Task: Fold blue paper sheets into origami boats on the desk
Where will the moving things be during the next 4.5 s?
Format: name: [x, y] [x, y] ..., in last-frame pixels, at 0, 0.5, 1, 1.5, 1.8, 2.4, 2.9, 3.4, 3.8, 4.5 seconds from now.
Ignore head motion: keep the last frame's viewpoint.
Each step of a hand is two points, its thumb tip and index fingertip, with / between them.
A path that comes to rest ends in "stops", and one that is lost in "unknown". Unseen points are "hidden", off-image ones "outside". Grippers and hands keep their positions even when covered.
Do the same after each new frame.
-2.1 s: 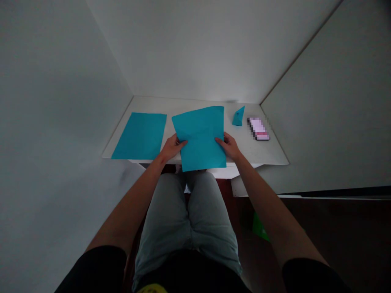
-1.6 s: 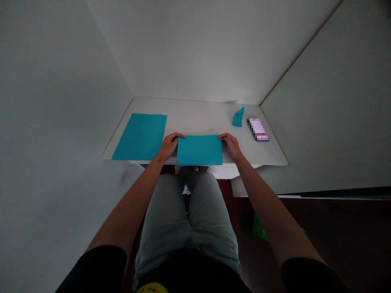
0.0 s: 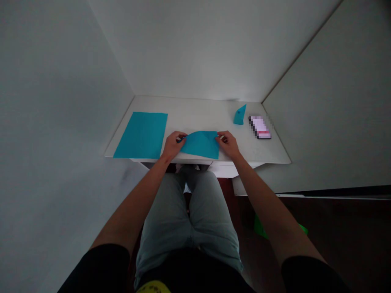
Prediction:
blue origami paper sheet: [201, 145] [201, 146] [202, 148] [203, 147] [203, 147] [203, 149] [204, 146] [204, 154] [205, 145] [201, 148]
left hand: [185, 140]/[187, 137] [197, 159]/[198, 145] [195, 159]/[196, 152] [194, 153]/[194, 152] [194, 157]/[194, 150] [189, 149]/[192, 142] [199, 156]/[207, 152] [187, 162]/[194, 155] [189, 140]/[189, 139] [198, 161]/[200, 148]
right hand: [215, 137]/[215, 135] [207, 147]/[205, 144] [212, 160]/[209, 150] [212, 158]/[210, 150] [211, 160]/[210, 149] [215, 149]/[212, 144] [213, 153]/[205, 149] [214, 165]/[212, 155] [222, 142]/[221, 141] [214, 150]/[212, 147]

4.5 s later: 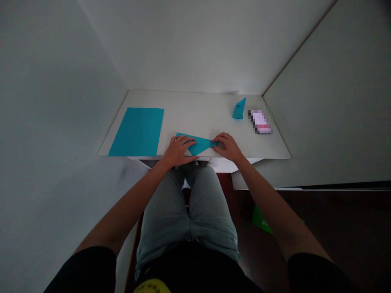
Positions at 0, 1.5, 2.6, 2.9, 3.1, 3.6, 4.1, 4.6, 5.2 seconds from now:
blue origami paper sheet: [199, 144] [202, 143] [198, 138] [201, 138] [205, 137] [203, 135] [202, 132] [202, 133] [203, 128]
left hand: [196, 157]/[198, 144] [193, 156]/[195, 135] [183, 138]/[180, 131] [185, 136]/[181, 134] [188, 133]/[183, 132] [190, 137]/[187, 136] [189, 146]/[188, 132] [185, 141]/[186, 132] [186, 134]/[181, 134]
right hand: [213, 145]/[210, 143] [217, 139]/[213, 138] [216, 142]/[215, 139] [218, 137]/[219, 135] [217, 137]/[220, 133] [219, 135]/[221, 131] [220, 137]/[218, 131] [218, 139]/[218, 133] [218, 135]/[223, 138]

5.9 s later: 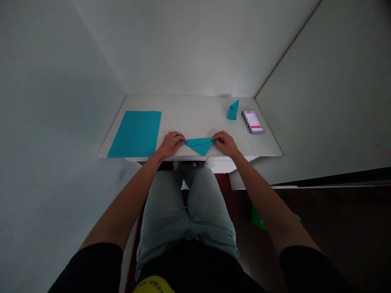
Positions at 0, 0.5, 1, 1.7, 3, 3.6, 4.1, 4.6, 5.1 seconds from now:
blue origami paper sheet: [200, 146] [201, 145] [201, 146] [204, 145] [195, 143] [193, 143] [192, 144] [192, 145] [188, 140]
left hand: [183, 141]/[186, 142] [185, 144]/[184, 140] [184, 139]/[183, 138] [186, 144]/[187, 143] [182, 137]/[181, 134] [180, 135]/[180, 133] [180, 135]/[179, 134] [180, 133]/[178, 133] [175, 128]/[175, 127]
right hand: [215, 141]/[211, 141] [215, 141]/[211, 139] [214, 141]/[211, 137] [217, 140]/[214, 135] [210, 141]/[210, 137] [209, 146]/[209, 141] [209, 144]/[209, 142] [209, 144]/[210, 143] [204, 140]/[206, 142]

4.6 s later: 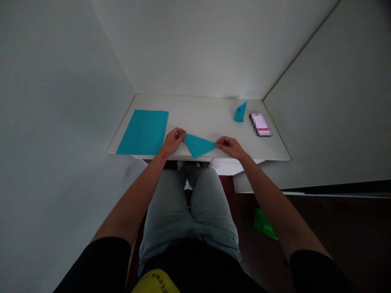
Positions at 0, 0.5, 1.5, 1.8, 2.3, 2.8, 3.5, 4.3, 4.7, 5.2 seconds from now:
blue origami paper sheet: [197, 146] [194, 141] [183, 133] [189, 134] [194, 136] [197, 127] [195, 128] [185, 118] [200, 128] [198, 137]
left hand: [186, 134]/[185, 133] [181, 128]/[182, 128] [181, 128]/[175, 119] [190, 136]/[174, 118] [188, 138]/[187, 132] [188, 139]/[189, 129] [187, 139]/[187, 125] [183, 130]/[176, 120] [192, 140]/[189, 125] [195, 147]/[192, 128]
right hand: [215, 146]/[216, 144] [210, 142]/[211, 143] [188, 145]/[187, 144] [202, 144]/[198, 144] [197, 148]/[200, 141] [194, 140]/[196, 138] [194, 136]/[192, 130] [208, 134]/[209, 133] [203, 137]/[206, 129] [203, 137]/[206, 128]

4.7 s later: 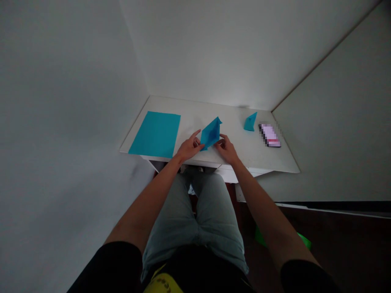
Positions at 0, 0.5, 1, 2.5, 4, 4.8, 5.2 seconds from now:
blue origami paper sheet: [211, 133] [209, 143] [211, 145] [214, 151] [214, 147] [212, 143] [209, 143]
left hand: [202, 145]/[201, 130] [205, 152]/[203, 133] [202, 149]/[205, 141] [203, 147]/[206, 142] [206, 142]/[206, 143] [204, 136]/[201, 133] [201, 133]/[200, 130]
right hand: [214, 143]/[217, 135] [214, 143]/[217, 135] [220, 144]/[216, 138] [223, 149]/[219, 144] [225, 143]/[220, 145] [225, 141]/[225, 142] [223, 146]/[223, 146]

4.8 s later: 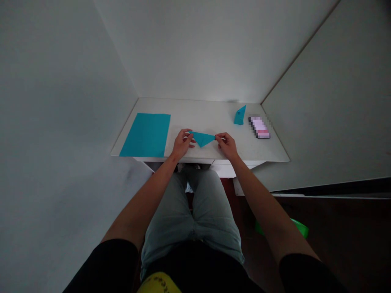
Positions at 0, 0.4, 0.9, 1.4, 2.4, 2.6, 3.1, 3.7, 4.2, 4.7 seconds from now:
left hand: [193, 133]/[191, 131] [191, 131]/[190, 127] [195, 132]/[192, 133] [197, 137]/[194, 136] [203, 143]/[200, 139] [204, 144]/[200, 137] [200, 139]/[199, 140] [199, 145]/[201, 137] [201, 139]/[200, 146] [199, 137]/[199, 141]
right hand: [215, 136]/[215, 137] [212, 141]/[214, 142] [216, 136]/[216, 136] [217, 136]/[217, 134] [206, 149]/[201, 142] [206, 149]/[202, 142] [209, 143]/[208, 138] [213, 139]/[212, 137] [211, 141]/[210, 144] [213, 138]/[212, 142]

